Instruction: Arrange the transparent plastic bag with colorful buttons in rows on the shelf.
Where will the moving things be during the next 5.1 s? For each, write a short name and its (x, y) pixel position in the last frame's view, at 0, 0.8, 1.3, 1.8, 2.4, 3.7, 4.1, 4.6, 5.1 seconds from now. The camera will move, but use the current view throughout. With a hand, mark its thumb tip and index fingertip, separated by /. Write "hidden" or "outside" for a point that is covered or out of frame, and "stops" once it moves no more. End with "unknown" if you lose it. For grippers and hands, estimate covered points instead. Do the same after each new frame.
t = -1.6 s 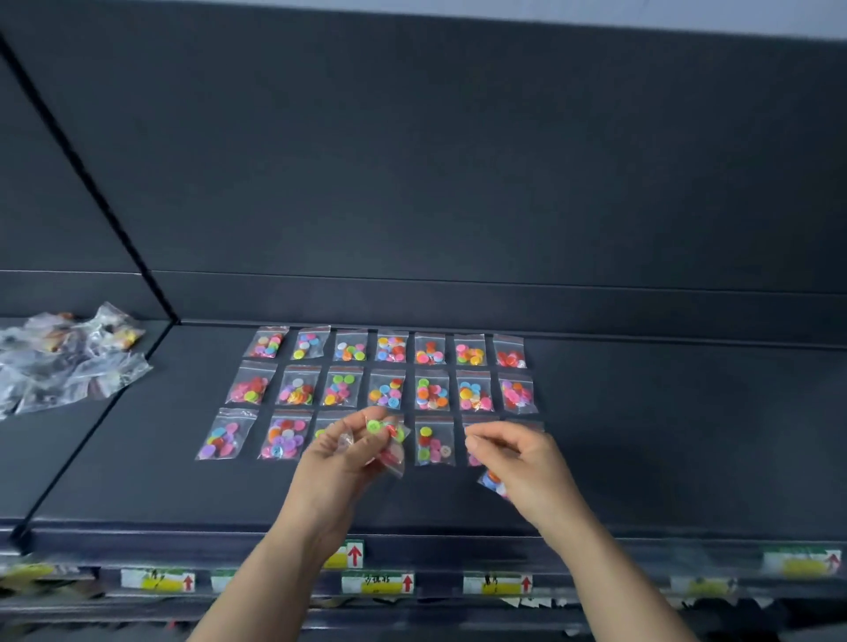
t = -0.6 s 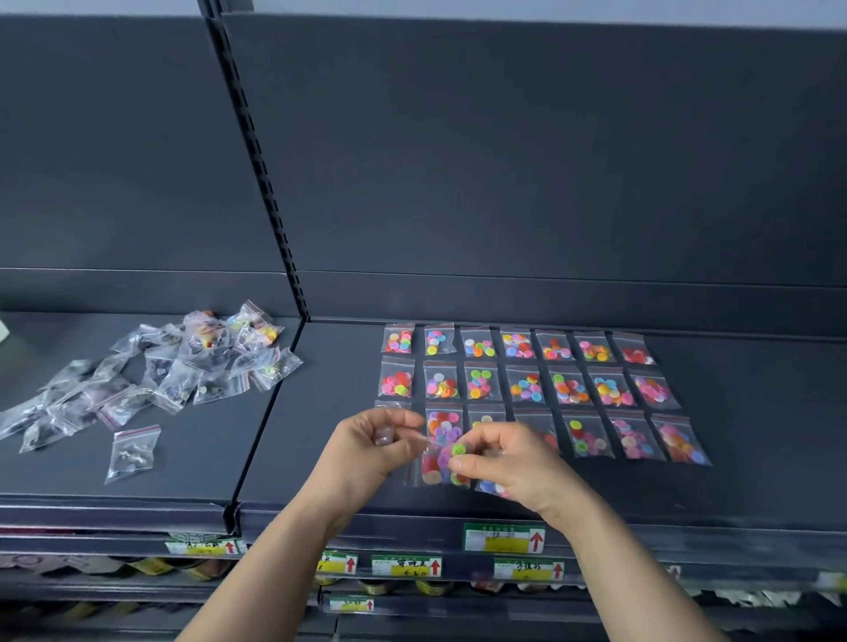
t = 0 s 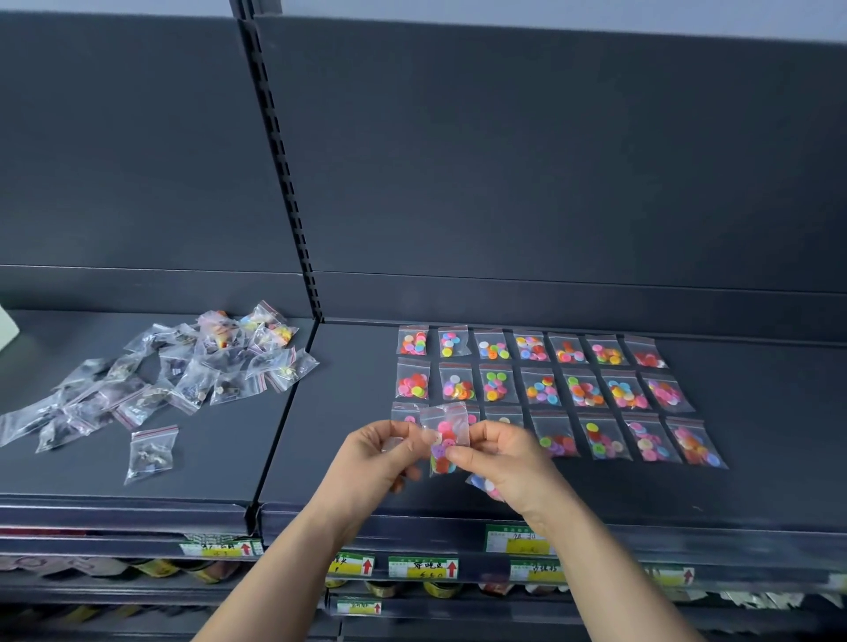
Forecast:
bag of colorful buttons: (446, 438) (402, 468) (406, 481) stops
bag of colorful buttons: (484, 484) (466, 496) (466, 497) (474, 493) (472, 463) (461, 479) (463, 482) (472, 489) (472, 489)
bag of colorful buttons: hidden hidden hidden hidden hidden hidden hidden (473, 432) (527, 440)
left hand: (432, 437)/(430, 449) (398, 473)/(388, 474) (408, 465)/(385, 440) (399, 468)/(395, 474) (459, 459)/(451, 464) (417, 480)/(411, 459) (418, 458)/(404, 446) (472, 417)/(467, 416) (508, 435)/(512, 465)
right hand: (444, 450)/(445, 446) (444, 460)/(439, 466) (445, 459)/(441, 466) (453, 439)/(448, 467) (492, 390)/(446, 403) (452, 476)/(455, 445) (460, 475)/(460, 446) (474, 451)/(475, 444) (536, 425)/(529, 426)

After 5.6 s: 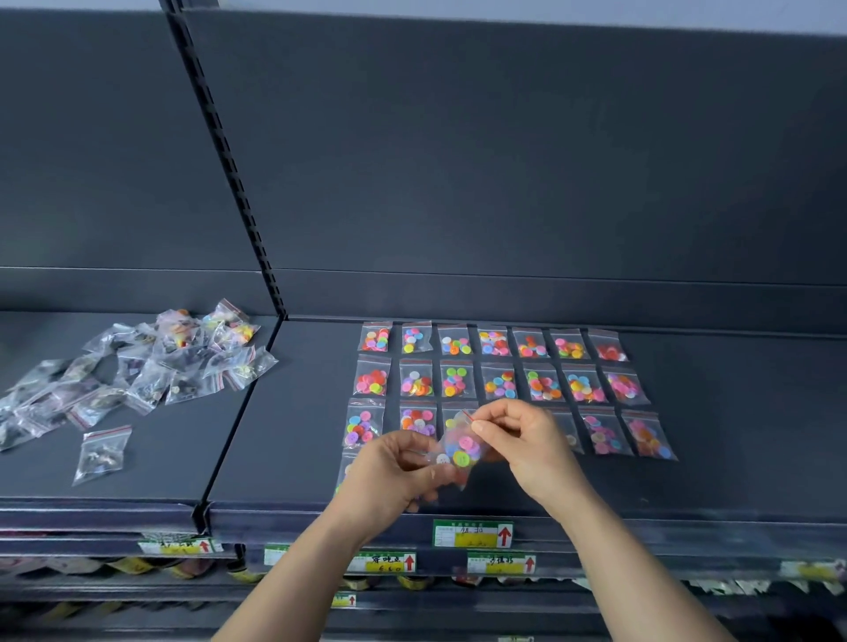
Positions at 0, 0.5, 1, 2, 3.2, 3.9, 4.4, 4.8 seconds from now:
bag of colorful buttons: (458, 447) (472, 482) stops
bag of colorful buttons: hidden hidden hidden hidden hidden (170, 324) (102, 319) (91, 318)
small clear bag of accessories: hidden hidden hidden hidden (204, 332) (220, 313) (224, 320) (227, 326)
left hand: (454, 467)/(443, 457) (429, 470)/(420, 449) (428, 470)/(419, 449) (309, 421)/(309, 408) (154, 323)/(167, 316) (166, 321)/(159, 326) (97, 311)/(106, 308) (160, 335)/(149, 342)
right hand: (478, 425)/(471, 425) (464, 454)/(460, 436) (475, 457)/(466, 438) (465, 378)/(461, 362) (202, 339)/(197, 349) (226, 307)/(232, 310) (205, 315)/(212, 322) (210, 309)/(219, 317)

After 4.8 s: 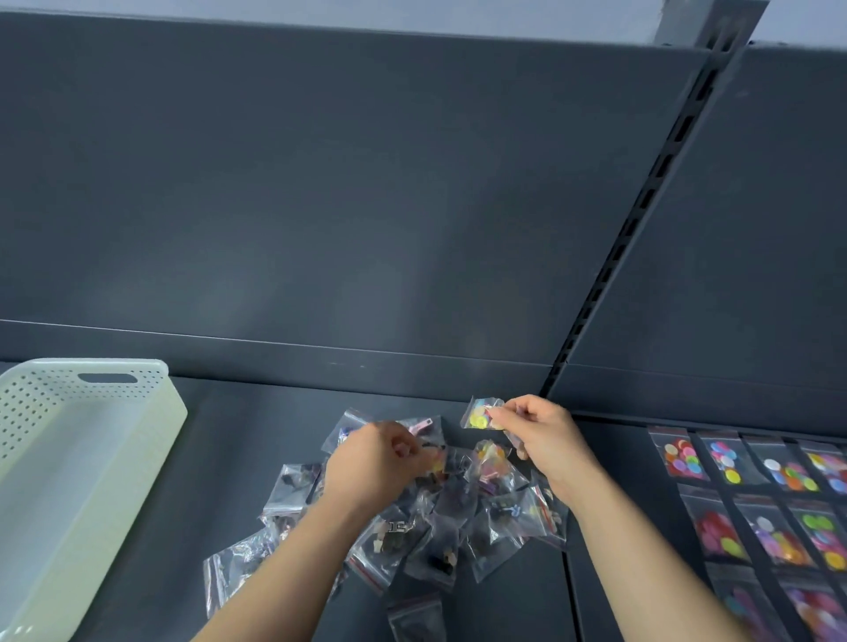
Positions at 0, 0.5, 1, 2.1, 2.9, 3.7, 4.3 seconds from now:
bag of mostly yellow and orange buttons: (491, 465) (491, 465) (491, 465) (491, 465) outside outside outside
bag of colorful buttons: (482, 414) (519, 448) outside (405, 493) outside outside outside
bag of colorful buttons: (431, 465) (424, 441) (596, 602) hidden hidden hidden hidden
bag of colorful buttons: (373, 432) (370, 439) (579, 579) (362, 482) (701, 605) hidden hidden
small clear bag of accessories: (513, 438) (552, 489) outside hidden hidden hidden hidden
left hand: (437, 448)/(417, 453) (403, 435)/(402, 437) outside/(641, 637) (405, 475)/(389, 501) outside/(797, 634) outside outside
right hand: (488, 412)/(495, 421) (533, 452)/(526, 434) (712, 623)/(679, 597) (511, 444)/(511, 432) outside outside outside

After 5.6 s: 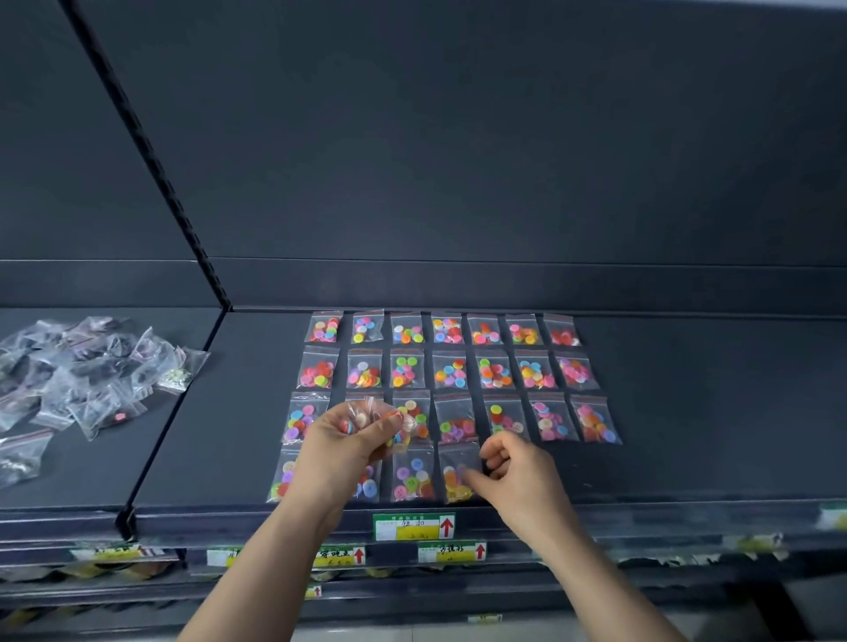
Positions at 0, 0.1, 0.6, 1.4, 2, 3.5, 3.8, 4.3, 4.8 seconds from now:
bag of colorful buttons: (394, 425) (395, 426) (459, 426) (518, 466) (511, 469) hidden (543, 475) stops
bag of colorful buttons: hidden hidden hidden hidden hidden (601, 450) (603, 447) (576, 471) (571, 474)
bag of colorful buttons: (355, 418) (354, 419) (407, 418) (442, 449) (447, 461) (553, 460) hidden hidden hidden
left hand: (399, 416)/(397, 417) (402, 415)/(396, 420) (460, 427)/(452, 427) (470, 459)/(463, 436) (469, 470)/(462, 445) (587, 438)/(591, 453) (549, 449)/(545, 446) (540, 464)/(522, 443) (555, 451)/(524, 438)
right hand: (461, 465)/(481, 457) (459, 465)/(474, 467) (465, 418)/(461, 418) (523, 453)/(529, 448) (509, 465)/(510, 446) (606, 443)/(603, 441) (610, 426)/(601, 428) (574, 450)/(570, 439) (571, 469)/(562, 448)

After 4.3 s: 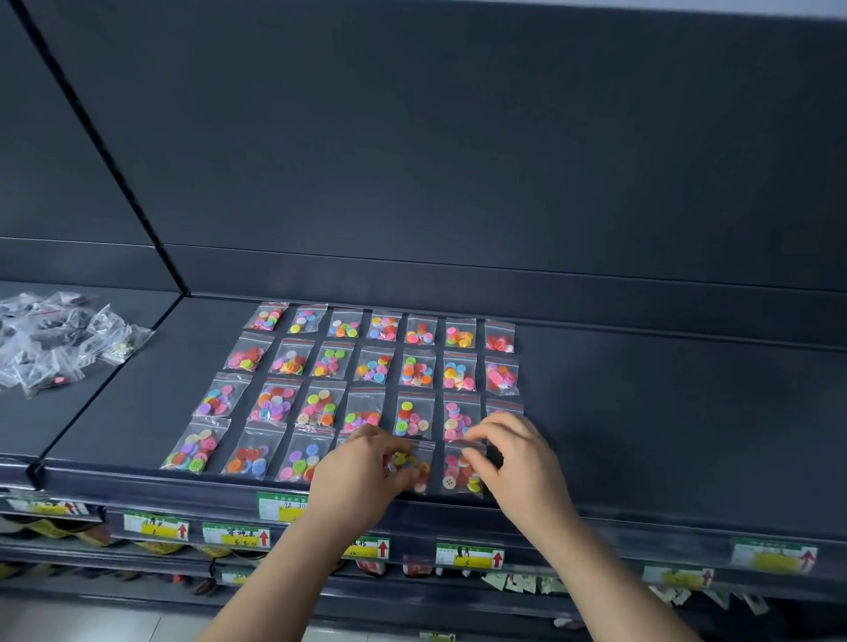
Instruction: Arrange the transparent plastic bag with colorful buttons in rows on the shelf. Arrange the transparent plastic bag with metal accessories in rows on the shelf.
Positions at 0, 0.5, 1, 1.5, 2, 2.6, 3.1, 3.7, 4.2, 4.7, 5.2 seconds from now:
bag of colorful buttons: hidden hidden (467, 428) (527, 446) (512, 477) (511, 476) hidden hidden hidden hidden hidden
bag of metal accessories: hidden hidden hidden hidden hidden hidden hidden (8, 364) (8, 364) (7, 363) (31, 345)
bag of metal accessories with pink piece: hidden hidden hidden hidden hidden hidden (55, 370) (55, 370) (35, 355) (48, 366) (50, 375)
left hand: (423, 459)/(416, 438) (428, 445)/(411, 431) (458, 426)/(463, 414) (464, 448)/(465, 432) (468, 464)/(461, 435) (409, 416)/(411, 407) (58, 446)/(61, 434) outside outside outside outside
right hand: (463, 449)/(463, 439) (457, 469)/(456, 447) (485, 441)/(483, 442) (545, 429)/(538, 431) (512, 451)/(511, 436) (510, 413)/(507, 401) (269, 356)/(264, 354) (39, 358)/(32, 352) (39, 345)/(24, 347) (10, 342)/(29, 338) (33, 341)/(38, 352)

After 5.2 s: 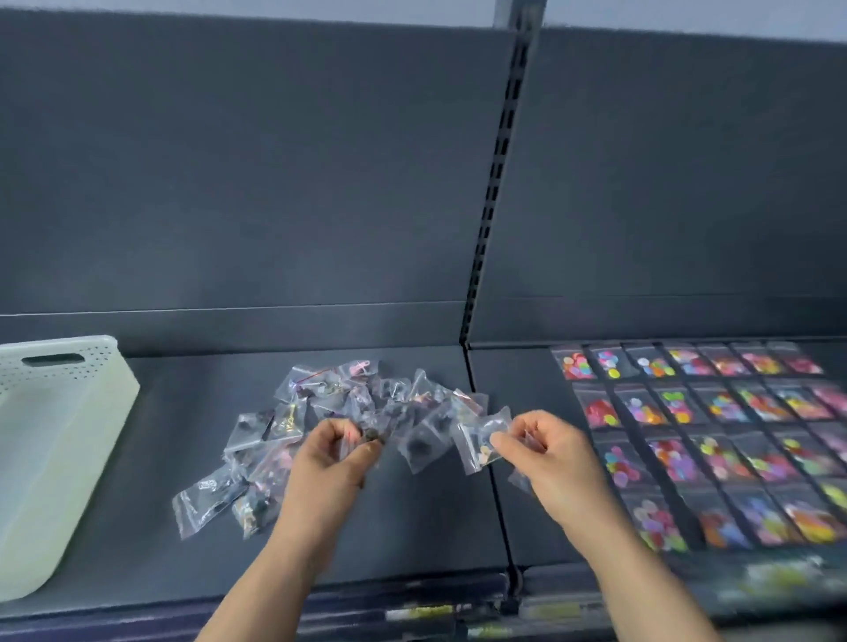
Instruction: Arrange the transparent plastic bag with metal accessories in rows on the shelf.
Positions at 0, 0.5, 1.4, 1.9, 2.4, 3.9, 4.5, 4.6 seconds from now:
bag with metal buckle: (367, 438) (732, 480) hidden hidden hidden hidden outside outside
bag of metal accessories: (482, 441) outside outside outside outside outside outside outside
bag of metal accessories with pink piece: (524, 474) outside outside outside outside outside outside outside
left hand: (379, 446)/(358, 450) (727, 485)/(727, 483) outside outside outside outside outside outside
right hand: (492, 436)/(507, 449) outside outside outside outside outside outside outside

